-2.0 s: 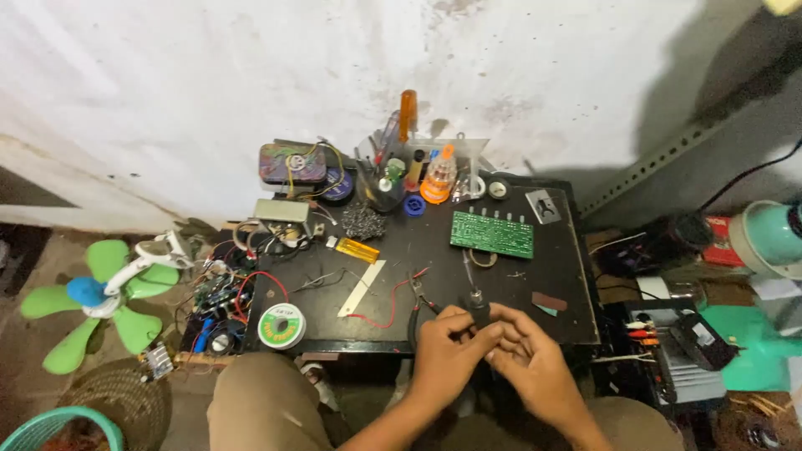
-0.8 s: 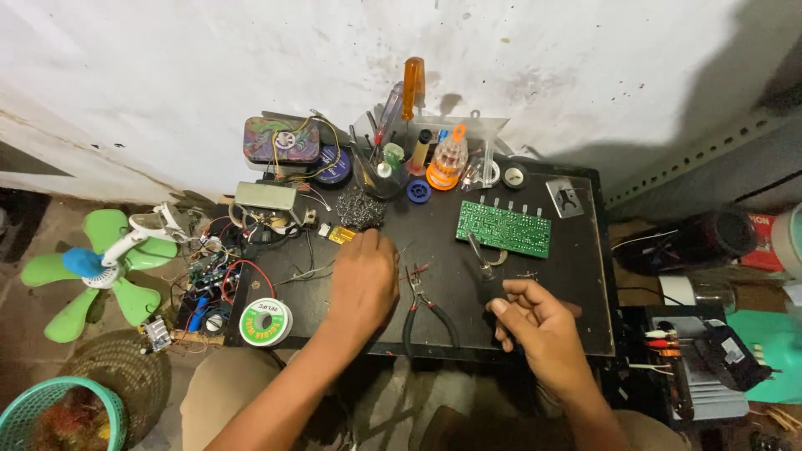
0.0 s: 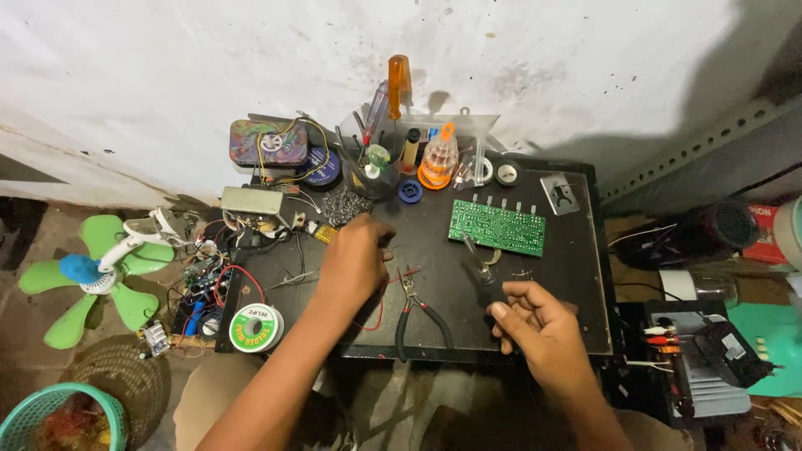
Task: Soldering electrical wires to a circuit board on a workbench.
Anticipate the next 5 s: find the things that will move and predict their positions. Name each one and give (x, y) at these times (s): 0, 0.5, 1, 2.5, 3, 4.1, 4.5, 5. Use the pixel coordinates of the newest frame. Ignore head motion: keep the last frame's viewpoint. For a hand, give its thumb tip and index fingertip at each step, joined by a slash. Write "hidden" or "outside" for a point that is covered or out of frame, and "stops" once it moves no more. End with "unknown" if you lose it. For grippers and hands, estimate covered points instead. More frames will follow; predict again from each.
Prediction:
soldering iron: (490, 288) (483, 291) (489, 292) (492, 308) (482, 296) (465, 309) stops
small piece of solder wire: hidden (395, 248) (397, 252) (460, 326) (415, 273) stops
left hand: (375, 259)/(389, 233) (388, 251)/(396, 252) (382, 262)/(372, 274) (458, 331)/(465, 326) (405, 286)/(407, 276) stops
right hand: (496, 313)/(498, 294) (490, 312)/(492, 295) (494, 314)/(494, 296) (467, 323)/(467, 328) (480, 305)/(470, 301) (458, 322)/(468, 312) stops

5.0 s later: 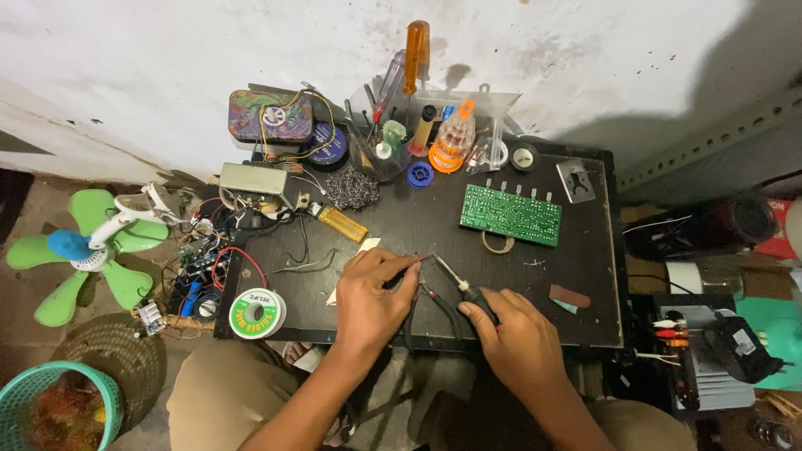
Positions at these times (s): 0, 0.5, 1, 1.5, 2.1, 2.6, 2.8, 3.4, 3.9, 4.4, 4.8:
soldering iron: (472, 296) (472, 295) (473, 296) (474, 296) (478, 294) (488, 290) (490, 287) (502, 283) (505, 281) (569, 260) (568, 259)
short red wire: (389, 303) (389, 303) (389, 303) (389, 303) (389, 303) (389, 303) (389, 303) (389, 303) (398, 308) (407, 312) (414, 316)
left hand: (414, 265)/(420, 258) (416, 264)/(419, 259) (416, 263)/(420, 258) (422, 262)/(422, 254) (418, 259)/(419, 250) (403, 258)/(406, 251) (411, 259)/(410, 254) (396, 234)/(394, 228) (413, 253)/(416, 240) (420, 260)/(418, 256) (403, 238)/(401, 233)
right hand: (467, 309)/(475, 300) (466, 310)/(474, 301) (468, 309)/(475, 300) (467, 309)/(483, 294) (478, 303)/(478, 298) (482, 304)/(499, 289) (488, 300)/(498, 287) (495, 297)/(503, 283) (501, 294)/(503, 279) (560, 268)/(565, 256) (560, 271)/(573, 256)

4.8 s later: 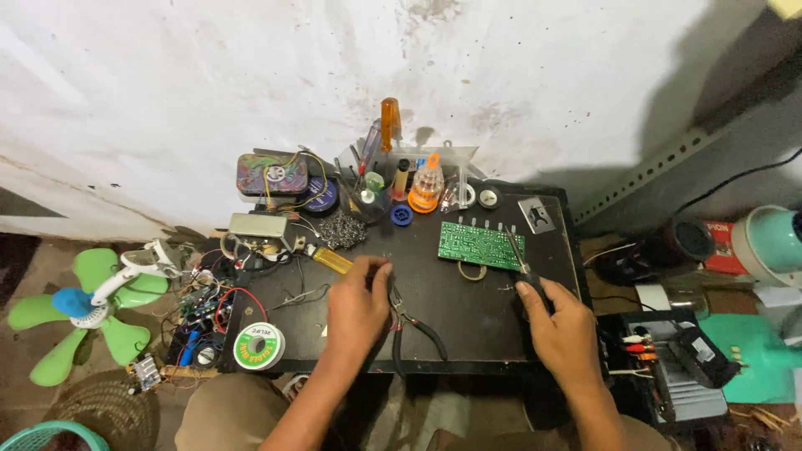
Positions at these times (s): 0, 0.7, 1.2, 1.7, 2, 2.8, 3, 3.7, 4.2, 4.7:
soldering iron: (530, 279) (520, 280) (513, 279) (469, 310) (464, 311) stops
short red wire: (392, 323) (361, 304) (374, 308) (394, 282) stops
left hand: (386, 269)/(384, 265) (372, 261)/(373, 258) (379, 266)/(381, 264) (402, 283)/(406, 276) stops
right hand: (522, 290)/(535, 278) (514, 291)/(523, 278) (507, 294)/(514, 281) (463, 322)/(466, 298) (457, 324)/(460, 301) stops

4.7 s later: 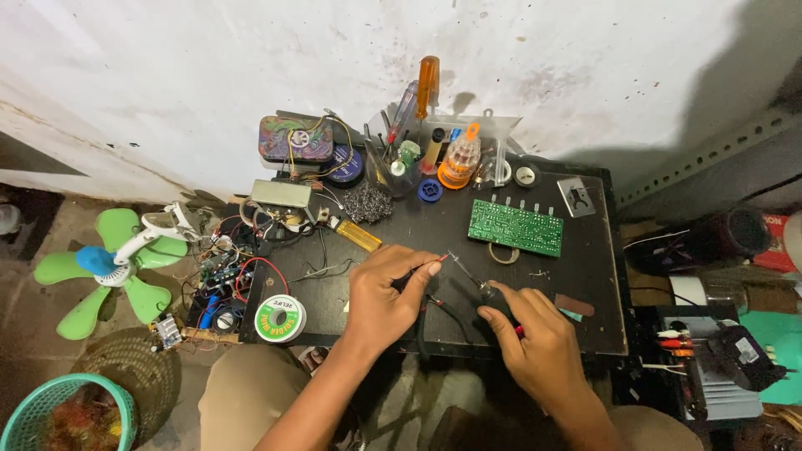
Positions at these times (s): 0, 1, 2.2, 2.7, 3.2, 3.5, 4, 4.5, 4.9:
short red wire: (431, 263) (431, 264) (422, 260) (422, 260) (395, 316) (379, 323) (431, 262) stops

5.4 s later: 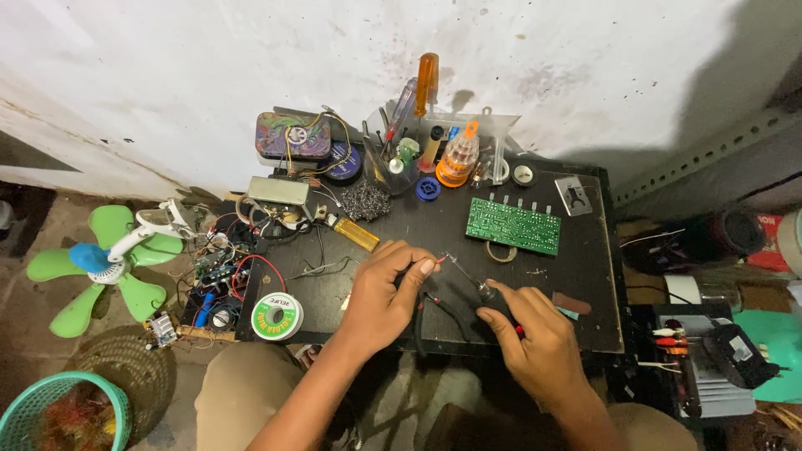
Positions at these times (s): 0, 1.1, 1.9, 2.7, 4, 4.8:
short red wire: (435, 263) (433, 260) (434, 261) (433, 261) (435, 261) (403, 279)

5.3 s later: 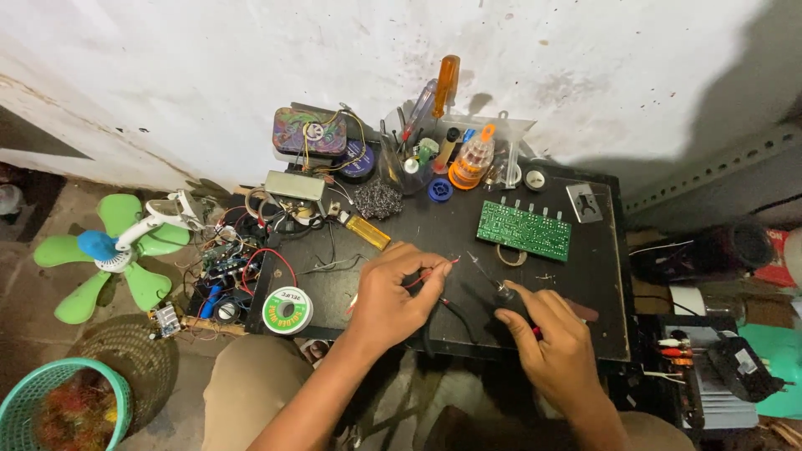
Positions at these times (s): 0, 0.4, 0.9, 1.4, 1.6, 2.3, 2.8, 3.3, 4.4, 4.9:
soldering iron: (510, 299) (522, 296) (611, 246) (615, 232) (623, 235) (623, 247) (616, 246) (611, 249) (498, 288) (478, 289)
short red wire: (419, 278) (425, 285) (437, 288) (420, 240) (380, 222) (367, 237) (353, 231) (362, 226) (351, 263) (351, 263)
left hand: (445, 268)/(448, 273) (450, 276)/(452, 287) (458, 280)/(465, 281) (419, 244)/(422, 242) (380, 220)/(383, 217) (377, 238)/(378, 227) (353, 231)/(361, 221) (361, 238)/(362, 219) (495, 326)/(499, 275) (484, 300)/(501, 292)
right hand: (501, 314)/(505, 285) (513, 309)/(518, 280) (601, 252)/(597, 263) (601, 233)/(622, 236) (615, 240)/(619, 250) (615, 251)/(608, 267) (608, 253)/(603, 259) (599, 259)/(597, 263) (479, 304)/(487, 297) (568, 310)/(574, 312)

